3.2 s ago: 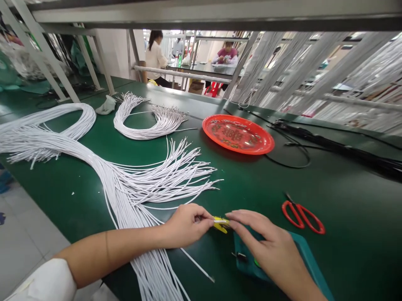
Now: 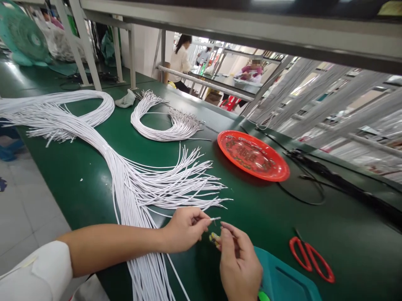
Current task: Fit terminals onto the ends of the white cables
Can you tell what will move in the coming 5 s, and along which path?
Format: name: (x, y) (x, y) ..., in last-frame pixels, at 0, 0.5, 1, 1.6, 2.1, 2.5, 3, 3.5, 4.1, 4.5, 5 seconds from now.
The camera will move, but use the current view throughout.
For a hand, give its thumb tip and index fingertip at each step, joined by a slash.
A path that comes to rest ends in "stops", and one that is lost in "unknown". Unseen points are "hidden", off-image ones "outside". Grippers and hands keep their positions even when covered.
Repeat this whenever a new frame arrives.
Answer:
yellow spring clip: (215, 240) hidden hidden (224, 240) stops
white cable: (210, 220) (234, 233) (235, 236) (222, 232) (219, 232) (219, 234) (219, 237) (218, 234) (220, 243) (204, 231) (213, 220)
left hand: (212, 220)/(210, 226) (214, 226)/(214, 226) (216, 228)/(216, 230) (209, 231)/(217, 223) (208, 236)/(217, 224) (212, 241)/(214, 228) (211, 242)/(214, 228) (209, 235)/(212, 223) (217, 230)/(220, 226) (211, 210)/(208, 212) (209, 223)/(213, 209)
right hand: (224, 232)/(220, 228) (220, 229)/(215, 233) (220, 232)/(217, 237) (229, 236)/(221, 235) (231, 251)/(227, 236) (237, 252)/(230, 252) (232, 253)/(229, 239) (224, 251)/(226, 230) (232, 243)/(233, 228) (233, 244)/(232, 228) (240, 240)/(234, 228)

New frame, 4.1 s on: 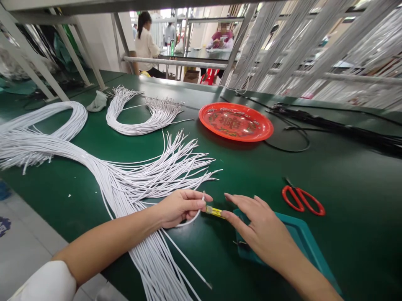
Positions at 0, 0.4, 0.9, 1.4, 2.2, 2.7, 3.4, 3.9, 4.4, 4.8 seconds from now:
white cable: (195, 217) (184, 210) (193, 197) (183, 193) stops
white cable: (193, 267) (193, 267) (193, 267) (205, 275) (201, 216) (196, 207) (200, 208) (202, 205) (213, 233) (205, 214)
left hand: (206, 205)/(209, 200) (199, 188)/(197, 190) (200, 201)/(202, 186) (204, 273)/(203, 272) (208, 215)/(213, 216) (205, 201)/(208, 207) (202, 209)/(206, 211) (202, 206)/(207, 207) (211, 228)/(217, 232) (210, 212)/(212, 213)
right hand: (224, 212)/(224, 197) (225, 212)/(224, 198) (229, 207)/(225, 197) (243, 200)/(233, 197) (218, 218)/(210, 214) unknown

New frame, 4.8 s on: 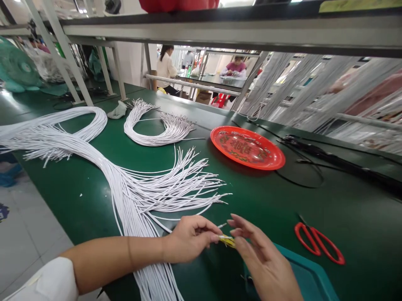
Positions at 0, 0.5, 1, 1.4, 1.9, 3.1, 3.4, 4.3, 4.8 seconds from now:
yellow spring clip: (228, 242) (221, 238) (215, 235) (221, 236) hidden (228, 240) stops
white cable: (219, 237) (216, 227) (215, 230) (214, 227) (217, 235) (216, 242) (214, 240) (211, 228) (211, 232)
left hand: (221, 236)/(221, 237) (221, 230)/(210, 226) (222, 240)/(215, 232) (219, 230)/(211, 222) (218, 239)/(219, 231) (209, 248)/(223, 233) (210, 241)/(217, 221) (208, 234)/(218, 221) (208, 241)/(217, 226)
right hand: (237, 235)/(233, 226) (221, 231)/(216, 233) (222, 240)/(218, 245) (227, 247)/(223, 248) (225, 238)/(219, 237) (236, 243)/(231, 241) (235, 245)/(236, 247) (236, 247)/(230, 236) (237, 243)/(238, 248)

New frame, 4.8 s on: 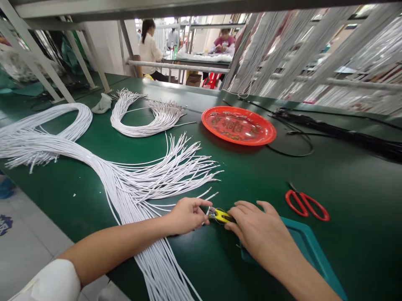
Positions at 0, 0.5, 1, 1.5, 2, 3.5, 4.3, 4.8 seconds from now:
white cable: (207, 212) (207, 213) (204, 208) (197, 215) (193, 187) (207, 197) stops
white cable: hidden hidden hidden hidden hidden (216, 215) (210, 211) (210, 207)
left hand: (204, 220)/(212, 205) (206, 220)/(213, 206) (204, 215)/(209, 201) (209, 205)/(214, 200) (200, 185)/(198, 186) (217, 219)/(217, 220) (215, 213)/(213, 216) (211, 208)/(210, 213)
right hand: (232, 218)/(233, 223) (230, 226)/(228, 209) (223, 224)/(225, 207) (245, 204)/(240, 198) (241, 206)/(236, 199) (243, 207)/(237, 202) (217, 213)/(214, 213) (215, 210)/(214, 207)

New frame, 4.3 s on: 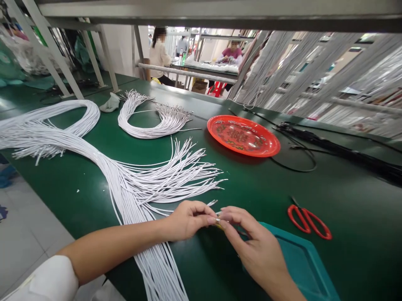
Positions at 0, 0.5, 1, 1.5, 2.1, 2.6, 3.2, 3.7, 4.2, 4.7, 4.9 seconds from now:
left hand: (221, 221)/(218, 224) (216, 216)/(214, 220) (210, 208)/(209, 212) (218, 215)/(213, 218) (214, 218)/(212, 219) (211, 210)/(208, 212) (218, 217)/(214, 218) (216, 220)/(217, 216) (219, 223)/(219, 213) (213, 229)/(219, 211) (210, 231)/(218, 213)
right hand: (222, 221)/(219, 221) (220, 218)/(218, 215) (219, 222)/(215, 218) (219, 220)/(215, 217) (221, 217)/(220, 217) (225, 220)/(224, 222) (220, 216)/(215, 218) (219, 220)/(219, 231) (223, 219)/(218, 217) (236, 232)/(232, 218) (237, 230)/(229, 224)

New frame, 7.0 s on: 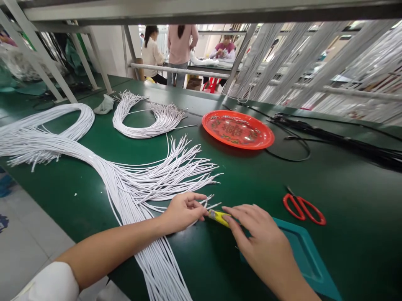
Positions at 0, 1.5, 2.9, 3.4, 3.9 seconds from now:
white cable: hidden hidden (234, 246) (220, 218) (213, 208)
left hand: (207, 212)/(207, 198) (192, 230)/(202, 210) (229, 248)/(231, 246) (221, 218)/(223, 219) (219, 207)/(218, 211)
right hand: (227, 217)/(222, 208) (319, 210)/(313, 200) (286, 206)/(281, 199) (237, 218)/(232, 217) (220, 205)/(218, 207)

